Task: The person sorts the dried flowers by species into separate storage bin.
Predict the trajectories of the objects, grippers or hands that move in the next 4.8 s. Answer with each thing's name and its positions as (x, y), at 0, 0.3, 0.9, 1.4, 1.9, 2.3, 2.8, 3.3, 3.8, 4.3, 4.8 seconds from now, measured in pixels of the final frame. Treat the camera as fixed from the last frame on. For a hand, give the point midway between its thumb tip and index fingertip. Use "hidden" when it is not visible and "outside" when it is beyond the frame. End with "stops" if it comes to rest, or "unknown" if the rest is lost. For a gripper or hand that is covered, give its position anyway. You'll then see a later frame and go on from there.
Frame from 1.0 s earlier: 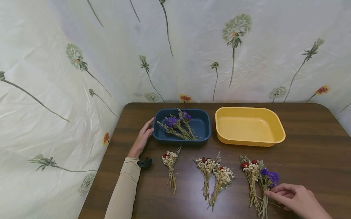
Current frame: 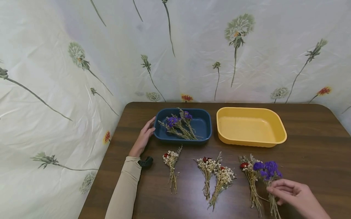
purple dried flower bunch: (270, 182) (266, 176) (245, 161) (231, 151) (214, 137) (205, 127) (193, 121) (186, 122) (181, 124) stops
right hand: (272, 185) (269, 179) (252, 166) (238, 153) (222, 140) (212, 131) (201, 124) (195, 124) (191, 127) (192, 128) (203, 122)

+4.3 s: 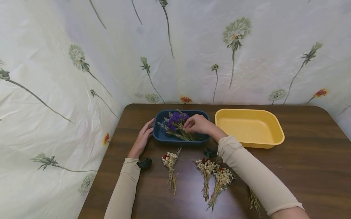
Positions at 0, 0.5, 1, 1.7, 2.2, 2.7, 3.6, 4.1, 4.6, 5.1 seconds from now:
left hand: (162, 122) (159, 124) (158, 137) (172, 167) (178, 173) (182, 175) (180, 172) (178, 171) (181, 170) (184, 170)
right hand: (191, 129) (202, 123) (240, 123) (289, 130) (287, 131) stops

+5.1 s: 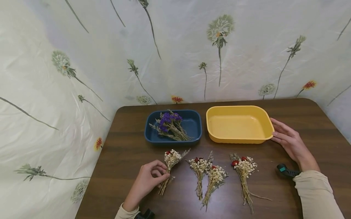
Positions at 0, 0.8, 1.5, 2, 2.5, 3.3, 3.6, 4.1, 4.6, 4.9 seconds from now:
white and red dried flower bunch: (169, 168) (182, 155) (197, 139) (215, 126) (225, 120) (236, 122) (234, 125) stops
left hand: (176, 170) (188, 158) (203, 142) (219, 129) (229, 124) (241, 126) (240, 128) (239, 129) (237, 125) (231, 122)

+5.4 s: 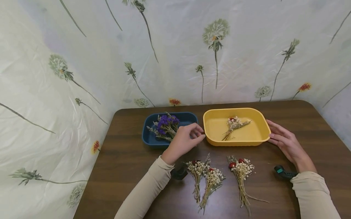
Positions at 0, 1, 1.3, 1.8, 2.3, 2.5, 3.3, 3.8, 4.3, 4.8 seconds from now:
white and red dried flower bunch: (197, 177) (198, 177) (196, 176) (193, 172) (192, 171) (191, 171) (190, 164) (195, 157) (203, 146) (217, 134)
left hand: (210, 134) (202, 179) (200, 178) (197, 173) (195, 172) (196, 171) (195, 163) (200, 156) (208, 146) (219, 135)

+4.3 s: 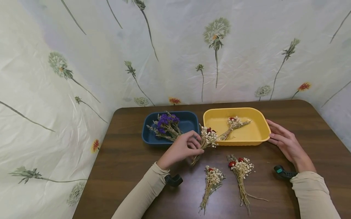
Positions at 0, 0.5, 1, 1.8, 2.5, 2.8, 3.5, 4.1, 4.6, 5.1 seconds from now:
white and red dried flower bunch: (203, 145) (217, 133) (225, 124) (231, 125) (233, 129) stops
left hand: (208, 145) (219, 134) (227, 126) (234, 127) (234, 128) (233, 127) (225, 130) (217, 146) (212, 162) (214, 182)

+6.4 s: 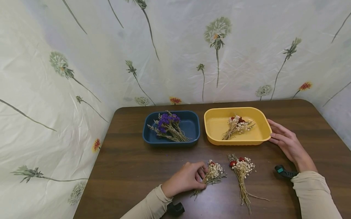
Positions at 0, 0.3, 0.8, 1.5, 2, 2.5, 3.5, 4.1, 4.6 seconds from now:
white and red dried flower bunch: (209, 179) (209, 177) (208, 169) (211, 155) (212, 145) (215, 133) (224, 120) (228, 126) (228, 126)
left hand: (213, 178) (212, 175) (211, 168) (214, 154) (217, 144) (220, 134) (228, 122) (230, 125) (230, 125)

